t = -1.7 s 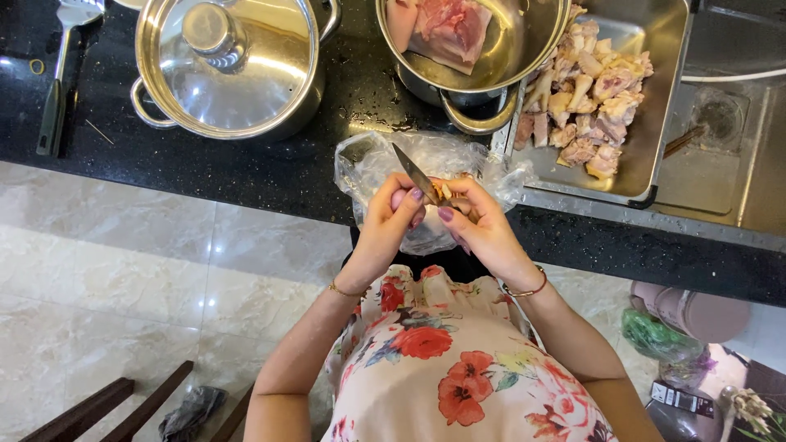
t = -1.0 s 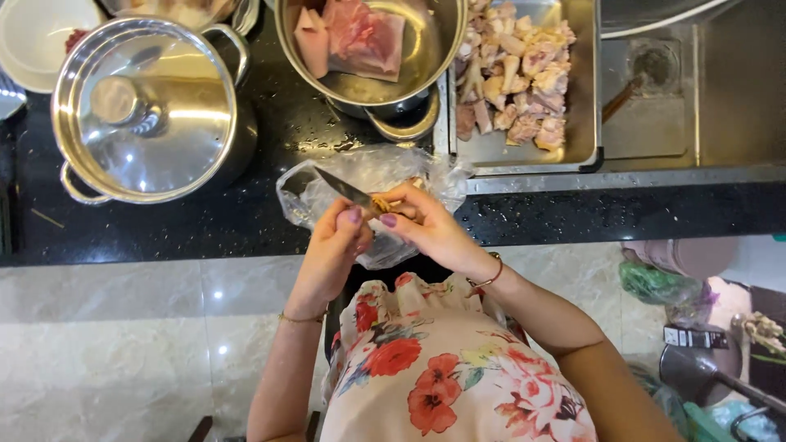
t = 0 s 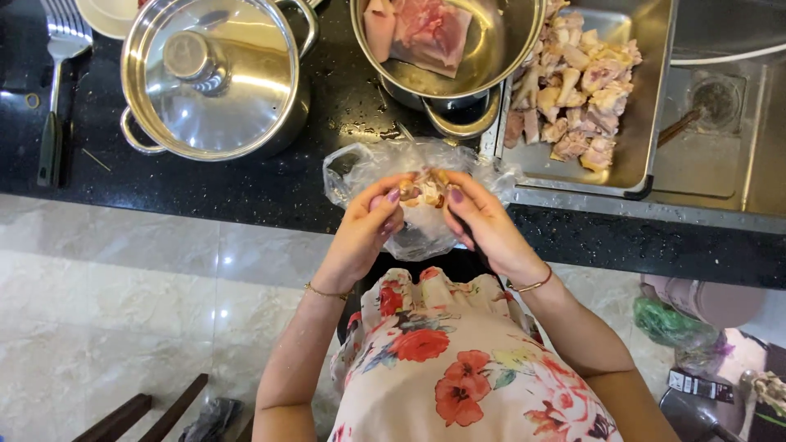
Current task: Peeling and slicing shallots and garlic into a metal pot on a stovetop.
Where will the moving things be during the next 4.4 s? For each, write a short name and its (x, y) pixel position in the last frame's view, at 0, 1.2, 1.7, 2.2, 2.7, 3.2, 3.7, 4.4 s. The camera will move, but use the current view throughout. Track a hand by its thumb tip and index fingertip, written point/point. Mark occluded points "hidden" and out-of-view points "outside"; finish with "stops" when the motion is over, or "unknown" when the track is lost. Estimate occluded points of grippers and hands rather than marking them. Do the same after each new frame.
black-handled kitchen knife: (440, 182) (428, 193) (432, 183) (424, 192) (432, 187) (439, 194) (419, 193) (447, 206)
left hand: (396, 194)/(413, 178) (389, 184)/(402, 174) (391, 185)/(409, 170) (394, 185)/(404, 178) (399, 186)/(416, 173) (396, 179)/(415, 165) (399, 184)/(413, 177) (407, 187)/(419, 165)
right hand: (452, 193)/(430, 178) (437, 202)/(416, 184) (446, 196)/(429, 166) (437, 206)/(418, 174) (446, 193)/(423, 177) (446, 195)/(426, 173) (428, 210)/(423, 173) (443, 204)/(429, 172)

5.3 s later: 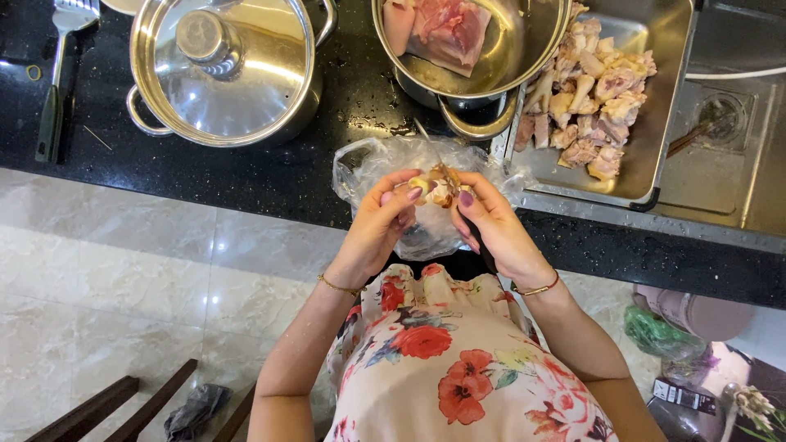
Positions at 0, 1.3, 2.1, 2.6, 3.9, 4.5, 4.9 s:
black-handled kitchen knife: (454, 190) (452, 192) (441, 204) (440, 195) (424, 189) (428, 196) (520, 130)
garlic clove and shallots: (415, 187) (413, 189) (387, 207) (389, 203) (391, 201) (350, 205) (339, 216)
left hand: (414, 194)/(419, 173) (398, 191)/(417, 175) (399, 207)/(401, 196) (407, 208)/(403, 190) (405, 205)/(410, 192) (366, 201)/(371, 191) (353, 212)/(359, 204)
right hand: (463, 194)/(441, 183) (463, 193)/(440, 177) (446, 227)/(440, 193) (449, 213)/(443, 190) (422, 206)/(425, 183) (432, 214)/(436, 198) (486, 168)/(481, 138)

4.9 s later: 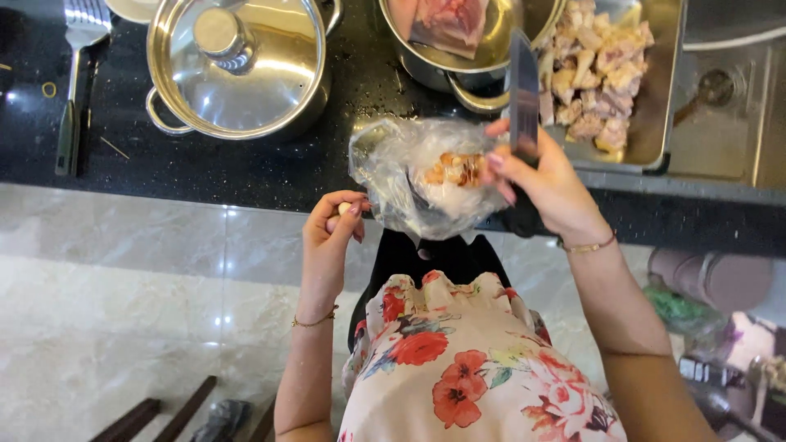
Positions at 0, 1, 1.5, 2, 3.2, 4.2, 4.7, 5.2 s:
black-handled kitchen knife: (524, 123) (477, 42) (476, 40) (499, 52) (488, 57) (495, 49) (564, 130) (584, 243)
garlic clove and shallots: (343, 211) (328, 259) (344, 252) hidden (432, 81) (433, 85) (409, 100) (383, 116)
clear plastic bag with peels: (427, 174) (453, 107) (453, 110) (439, 106) stops
left hand: (357, 207)/(363, 199) (338, 255)/(342, 247) (356, 246)/(362, 240) (468, 106)/(458, 83) (458, 72)/(459, 72) (459, 80)/(456, 83) (417, 92)/(419, 69) (405, 107)/(400, 110)
right hand: (490, 162)/(485, 131) (468, 84)/(464, 68) (463, 81)/(459, 57) (487, 40)/(463, 44) (471, 58)/(455, 58) (465, 72)/(477, 58) (565, 129)/(540, 118) (595, 238)/(561, 236)

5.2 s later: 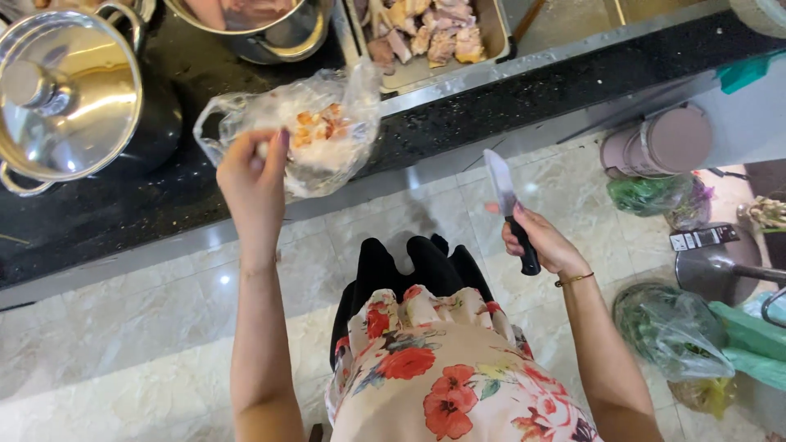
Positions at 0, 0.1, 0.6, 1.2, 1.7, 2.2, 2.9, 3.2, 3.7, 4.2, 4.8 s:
black-handled kitchen knife: (510, 211) (509, 209) (470, 211) (457, 182) (458, 182) (440, 114) (445, 97) (452, 177) (458, 99) (468, 189) (468, 106)
garlic clove and shallots: (262, 151) (264, 189) (261, 266) (282, 255) hidden hidden (320, 232) (321, 226) (331, 226) (335, 217) (337, 214)
left hand: (281, 137)/(279, 140) (285, 169)/(290, 173) (272, 251)/(280, 250) (295, 237)/(305, 237) (302, 235)/(312, 234) (302, 230)/(314, 230) (321, 235)/(329, 215) (315, 227)/(320, 214) (320, 224)/(329, 210) (329, 221)/(336, 203) (326, 217)/(337, 204)
right hand: (516, 204)/(489, 210) (521, 201)/(489, 220) (482, 203)/(472, 232) (460, 200)/(469, 199) (469, 181)/(460, 208) (444, 134)/(454, 133) (451, 114)/(455, 124) (459, 187)/(470, 190) (467, 113)/(465, 132) (480, 194)/(484, 208) (471, 126)/(483, 123)

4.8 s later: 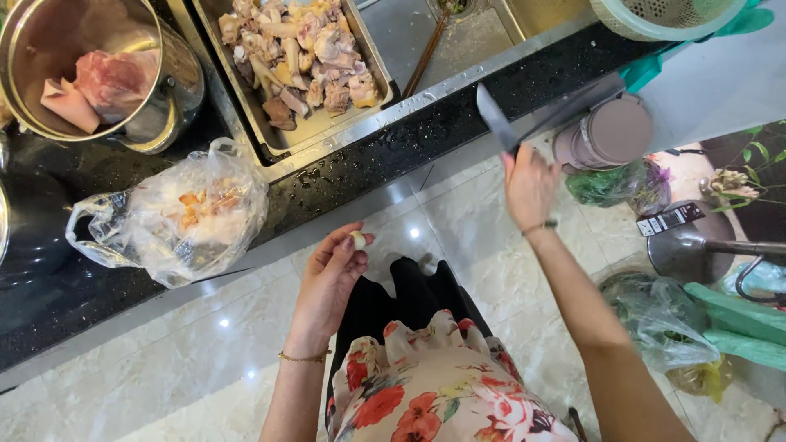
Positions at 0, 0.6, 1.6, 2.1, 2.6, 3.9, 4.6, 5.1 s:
black-handled kitchen knife: (505, 135) (512, 147) (561, 127) (526, 223) (569, 144) (528, 271) (341, 274) outside
garlic clove and shallots: (357, 241) (347, 241) (358, 233) (365, 230) (363, 231) (355, 237) (235, 322) (179, 438)
left hand: (346, 243)/(359, 228) (330, 232)/(358, 231) (348, 231)/(367, 221) (357, 230)/(375, 220) (353, 231)/(370, 221) (341, 235)/(364, 222) (222, 336)/(231, 305) outside/(178, 430)
right hand: (505, 157)/(518, 155) (524, 154)/(514, 174) (561, 140)/(554, 154) (538, 234)/(528, 246) (563, 160)/(566, 164) (530, 284)/(529, 284) (347, 300)/(338, 255) outside

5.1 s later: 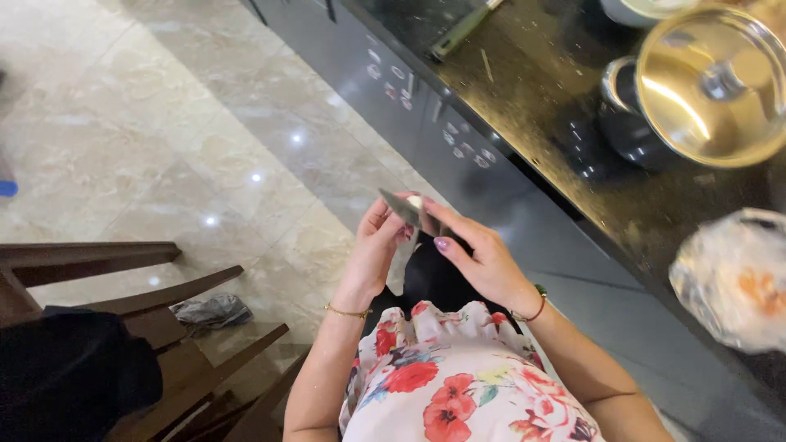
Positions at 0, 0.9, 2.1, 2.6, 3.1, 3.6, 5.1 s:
black-handled kitchen knife: (426, 222) (420, 221) (449, 126) (467, 86) (495, 54) (467, 88) (485, 62)
garlic clove and shallots: (414, 203) (385, 195) (456, 95) (476, 69) (500, 76) (484, 62) (494, 81)
left hand: (403, 209)/(413, 198) (377, 206)/(384, 193) (445, 94)/(455, 88) (462, 74)/(478, 62) (478, 77)/(496, 79) (472, 56)/(484, 58) (477, 72)/(493, 72)
right hand: (442, 242)/(433, 203) (432, 238)/(420, 190) (442, 157)/(473, 93) (458, 117)/(501, 59) (483, 88)/(508, 67) (455, 114)/(513, 58) (473, 91)/(510, 68)

